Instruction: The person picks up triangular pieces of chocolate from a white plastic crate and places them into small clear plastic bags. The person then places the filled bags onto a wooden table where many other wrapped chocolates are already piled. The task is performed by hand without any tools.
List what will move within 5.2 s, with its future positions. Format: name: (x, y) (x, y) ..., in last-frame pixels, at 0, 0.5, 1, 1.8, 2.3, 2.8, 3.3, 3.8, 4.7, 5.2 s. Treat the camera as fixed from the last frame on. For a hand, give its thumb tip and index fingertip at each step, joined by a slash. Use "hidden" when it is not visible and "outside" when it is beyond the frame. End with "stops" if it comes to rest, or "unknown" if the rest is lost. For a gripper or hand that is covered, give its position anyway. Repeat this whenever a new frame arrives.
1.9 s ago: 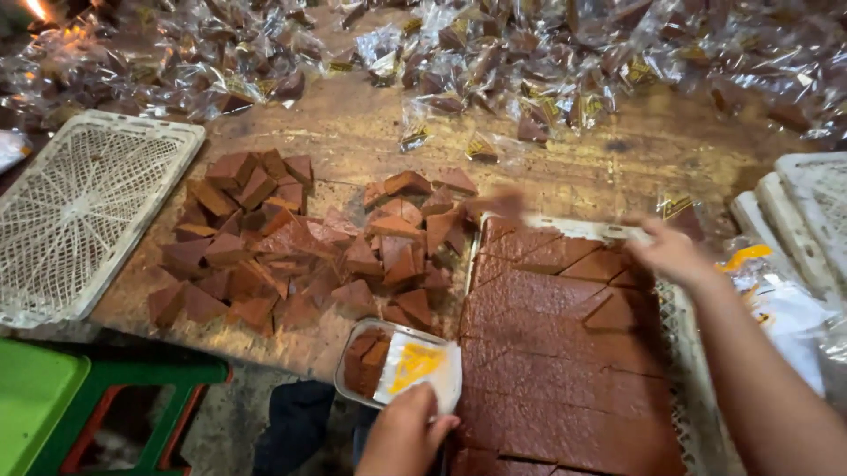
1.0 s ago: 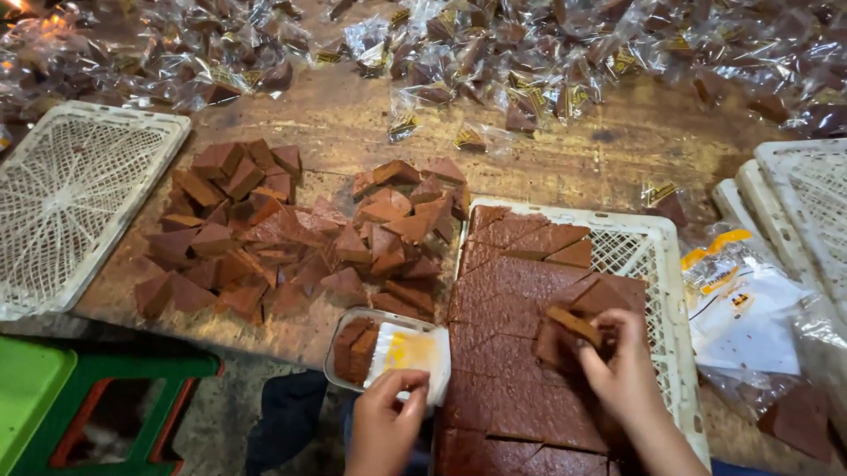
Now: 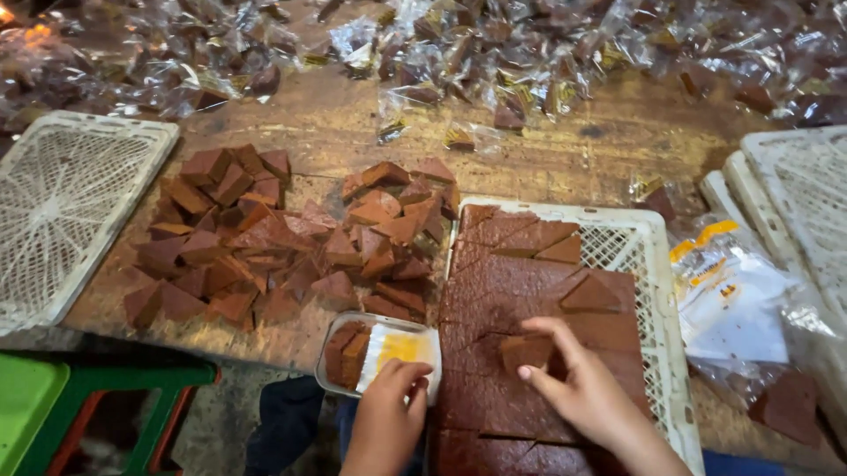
triangular chocolate piece: (525, 352) (545, 416) hidden hidden hidden hidden hidden hidden hidden hidden
triangular chocolate piece: (592, 295) (592, 295) (583, 298) (484, 359) hidden hidden hidden hidden hidden hidden
triangular chocolate piece: hidden hidden hidden (607, 284) (593, 287) (549, 366) (589, 350) hidden hidden hidden
triangular chocolate piece: hidden hidden hidden (648, 297) (648, 297) (648, 297) (648, 297) (614, 288) hidden hidden
triangular chocolate piece: hidden hidden hidden hidden hidden hidden hidden (560, 321) (582, 326) (677, 384)
small clear plastic bag: (404, 353) (541, 406) hidden hidden hidden hidden hidden hidden hidden hidden
small clear plastic bag: hidden hidden (405, 355) (475, 349) hidden hidden hidden hidden hidden hidden
small clear plastic bag: hidden hidden hidden hidden (403, 353) (463, 351) (584, 347) hidden hidden hidden
small clear plastic bag: hidden hidden hidden hidden hidden hidden hidden (406, 355) (475, 286) (475, 286)
left hand: (428, 387)/(433, 378) (487, 436)/(511, 415) (426, 387)/(433, 380) (487, 413)/(509, 364) (426, 387)/(418, 392) (469, 406)/(492, 368) (476, 411)/(484, 391) (431, 395)/(439, 377) (426, 397)/(429, 389) (429, 391)/(434, 389)
right hand: (523, 381)/(521, 341) (552, 387)/(542, 371) (589, 311)/(602, 305) (528, 402)/(511, 373) (602, 305)/(581, 260) (561, 373)/(554, 328) (603, 366)/(570, 340) (628, 306)/(628, 290) (580, 343)/(603, 325) (696, 381)/(686, 369)

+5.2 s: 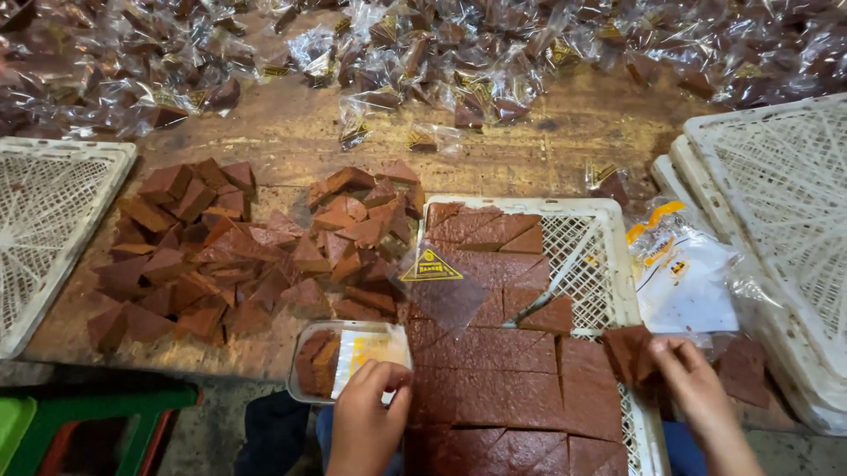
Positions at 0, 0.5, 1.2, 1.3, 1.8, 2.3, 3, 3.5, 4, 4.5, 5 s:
triangular chocolate piece: (641, 357) (516, 400) hidden hidden hidden hidden hidden hidden hidden hidden hidden
triangular chocolate piece: (619, 349) (627, 345) (627, 345) (626, 345) (547, 317) hidden hidden hidden hidden hidden hidden
triangular chocolate piece: (549, 316) (549, 316) (549, 316) (549, 316) (545, 314) (541, 312) (521, 351) (556, 141) hidden hidden hidden
triangular chocolate piece: (582, 357) (582, 357) (582, 357) (582, 357) (582, 357) (582, 357) (582, 357) (610, 346) (636, 336) (660, 326) (537, 392)
small clear plastic bag: (441, 280) (441, 280) (460, 280) (459, 285) (543, 307) hidden hidden hidden hidden hidden hidden
small clear plastic bag: (375, 357) (436, 361) hidden hidden hidden hidden hidden hidden hidden hidden hidden
small clear plastic bag: hidden hidden hidden hidden (446, 269) (461, 294) (492, 309) (563, 150) hidden hidden hidden
left hand: (402, 385)/(406, 383) (469, 415)/(482, 358) (458, 289)/(462, 284) (461, 296)/(468, 295) (533, 361)/(564, 329) (471, 309)/(464, 298) (496, 368)/(520, 316) (413, 376)/(416, 376) (394, 390)/(395, 378) (386, 402)/(394, 400) (388, 380)/(393, 362)
right hand: (658, 352)/(649, 341) (540, 411)/(544, 385) (627, 350)/(636, 293) (609, 369)/(625, 317) (566, 361)/(560, 340) (572, 334)/(538, 303) (546, 381)/(520, 353) (598, 367)/(563, 329) (570, 369)/(572, 327) (637, 340)/(653, 318) (575, 396)/(553, 384)

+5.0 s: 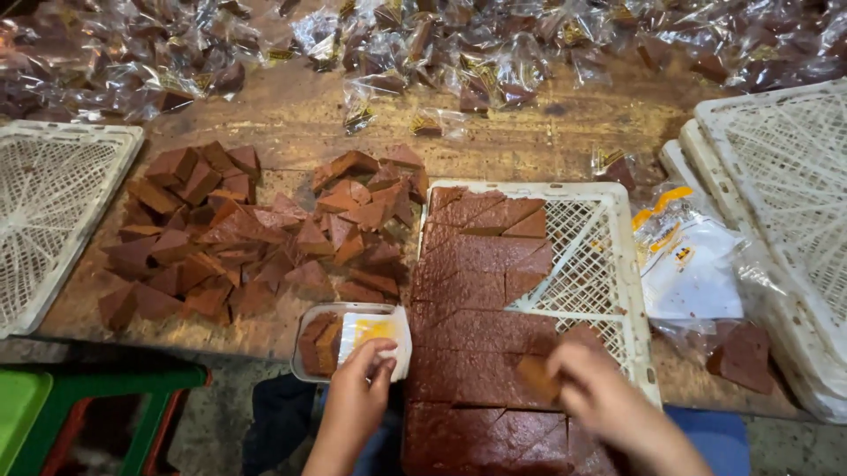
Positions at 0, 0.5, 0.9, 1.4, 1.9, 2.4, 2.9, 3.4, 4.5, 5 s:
triangular chocolate piece: (539, 377) (508, 363) (505, 378) hidden hidden hidden hidden hidden hidden hidden
triangular chocolate piece: (585, 338) (585, 338) (585, 338) (612, 330) (494, 377) (490, 381) (531, 411) hidden hidden hidden
small clear plastic bag: (376, 337) (389, 340) (507, 376) hidden hidden hidden hidden hidden hidden hidden
small clear plastic bag: hidden hidden hidden (379, 339) (438, 308) (433, 311) (526, 404) hidden hidden hidden
small clear plastic bag: hidden hidden hidden hidden hidden hidden hidden (378, 338) (447, 347) hidden
left hand: (390, 362)/(395, 345) (409, 375)/(421, 348) (494, 415)/(508, 401) (397, 366)/(402, 355) (470, 378)/(486, 325) (469, 384)/(490, 331) (487, 408)/(512, 380) (407, 358)/(397, 365) (493, 397)/(507, 352) (402, 369)/(393, 369)
right hand: (577, 381)/(555, 369) (519, 386)/(496, 354) (531, 372)/(514, 343) (581, 348)/(592, 319) (513, 405)/(485, 361) (509, 395)/(489, 359) (564, 395)/(526, 376) (592, 445)/(567, 352) (517, 380)/(510, 366) (604, 387)/(583, 350)

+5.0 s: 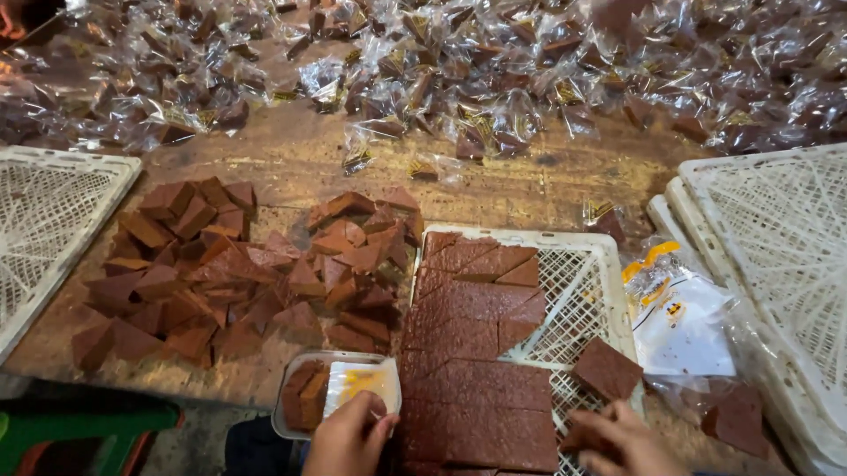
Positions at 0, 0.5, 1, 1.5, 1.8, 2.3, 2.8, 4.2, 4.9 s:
triangular chocolate piece: (582, 434) (488, 431) (617, 120) hidden hidden hidden hidden hidden hidden
triangular chocolate piece: (615, 374) (615, 374) (615, 374) (607, 407) hidden hidden hidden hidden hidden
triangular chocolate piece: (597, 361) (597, 361) (597, 361) (574, 419) (568, 410) (556, 401) (483, 423) hidden hidden
triangular chocolate piece: hidden hidden hidden hidden hidden hidden hidden (530, 410) (515, 449)
small clear plastic bag: (364, 389) (437, 394) (598, 126) hidden hidden hidden hidden hidden hidden
small clear plastic bag: hidden hidden (363, 389) (366, 386) (438, 383) hidden hidden hidden hidden
small clear plastic bag: hidden hidden hidden hidden hidden (363, 392) (418, 381) hidden hidden
small clear plastic bag: hidden hidden hidden hidden hidden hidden hidden (424, 403) (443, 423)
left hand: (388, 419)/(380, 419) (460, 454)/(480, 400) (398, 423)/(406, 405) (399, 406)/(398, 391) (483, 461)/(501, 392) (382, 432)/(381, 432) (440, 444)/(455, 391) (441, 461)/(458, 414) outside/(478, 423)
right hand: (597, 446)/(575, 404) (528, 458)/(511, 422) (622, 383)/(632, 330) (593, 431)/(611, 395) (486, 472)/(475, 425) (555, 397)/(570, 344) (525, 457)/(507, 412) (553, 432)/(576, 414) (533, 474)/(519, 423)

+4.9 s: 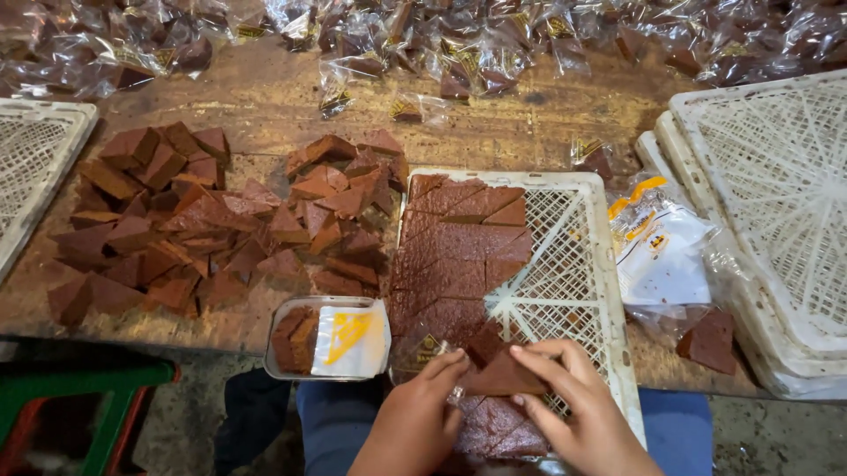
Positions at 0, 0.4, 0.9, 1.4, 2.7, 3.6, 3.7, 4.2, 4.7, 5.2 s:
triangular chocolate piece: (504, 377) (492, 397) (491, 407) (512, 415) hidden hidden hidden hidden hidden hidden
triangular chocolate piece: hidden hidden hidden (501, 272) (499, 272) (492, 359) (451, 351) hidden hidden hidden
triangular chocolate piece: hidden hidden hidden hidden hidden hidden (454, 312) (436, 342) (445, 355) hidden
small clear plastic bag: (434, 360) (433, 357) (441, 340) (506, 405) hidden hidden hidden hidden hidden hidden
small clear plastic bag: hidden hidden hidden hidden (407, 321) (425, 314) (442, 348) hidden hidden hidden
small clear plastic bag: hidden hidden hidden hidden hidden hidden hidden (367, 330) (394, 313) hidden
small clear plastic bag: hidden hidden hidden hidden hidden hidden hidden hidden (338, 278) (293, 299)
left hand: (449, 410)/(468, 358) (465, 410)/(482, 356) (459, 408)/(481, 359) (501, 430)/(510, 418) (412, 356)/(426, 311) (450, 384)/(471, 328) (469, 415)/(504, 380) (395, 352)/(380, 360) (431, 370)/(441, 314) (339, 335)/(324, 289)
right hand: (522, 399)/(508, 353) (506, 411)/(491, 402) (507, 420)/(494, 413) (518, 403)/(494, 358) (496, 325)/(470, 298) (487, 355)/(487, 355) (497, 352)/(494, 310) (426, 366)/(421, 310) (455, 379)/(435, 334) (563, 288)/(564, 245)

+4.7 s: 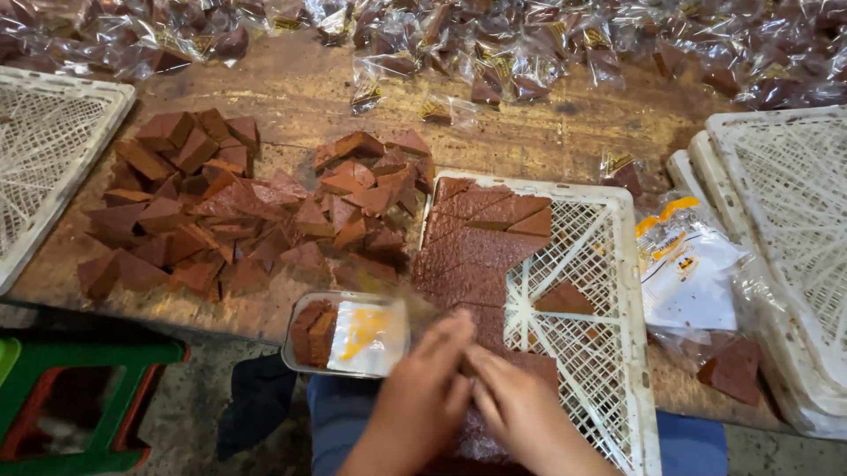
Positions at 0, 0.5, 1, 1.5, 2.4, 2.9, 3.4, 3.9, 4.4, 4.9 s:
triangular chocolate piece: (564, 300) (564, 300) (563, 303) (592, 332) (497, 79) hidden hidden hidden hidden hidden
triangular chocolate piece: hidden hidden hidden hidden hidden (531, 265) (558, 295) stops
triangular chocolate piece: hidden hidden hidden hidden hidden (550, 258) (596, 320) (528, 381) (572, 283) hidden
triangular chocolate piece: hidden hidden hidden hidden hidden hidden hidden (590, 326) (590, 326) (513, 309)
small clear plastic bag: (364, 278) (314, 294) (456, 364) (465, 360) hidden hidden hidden hidden hidden hidden
small clear plastic bag: hidden hidden hidden hidden (460, 359) (462, 361) (456, 370) (496, 349) (572, 279) hidden
left hand: (451, 378)/(465, 322) (357, 334)/(345, 287) (477, 416)/(477, 400) (471, 377)/(471, 369) (501, 414)/(483, 368) (471, 378)/(475, 371) (443, 384)/(470, 353) (499, 416)/(513, 361) (420, 345)/(432, 367) (401, 354)/(409, 340)
right hand: (475, 389)/(457, 342) (590, 305)/(593, 261) (559, 308)/(572, 290) (592, 332)/(592, 317) (518, 247)/(539, 161) (535, 295)/(547, 244) (573, 327)/(583, 290) (560, 395)/(553, 365) (609, 346)/(562, 319) (527, 334)/(528, 319)

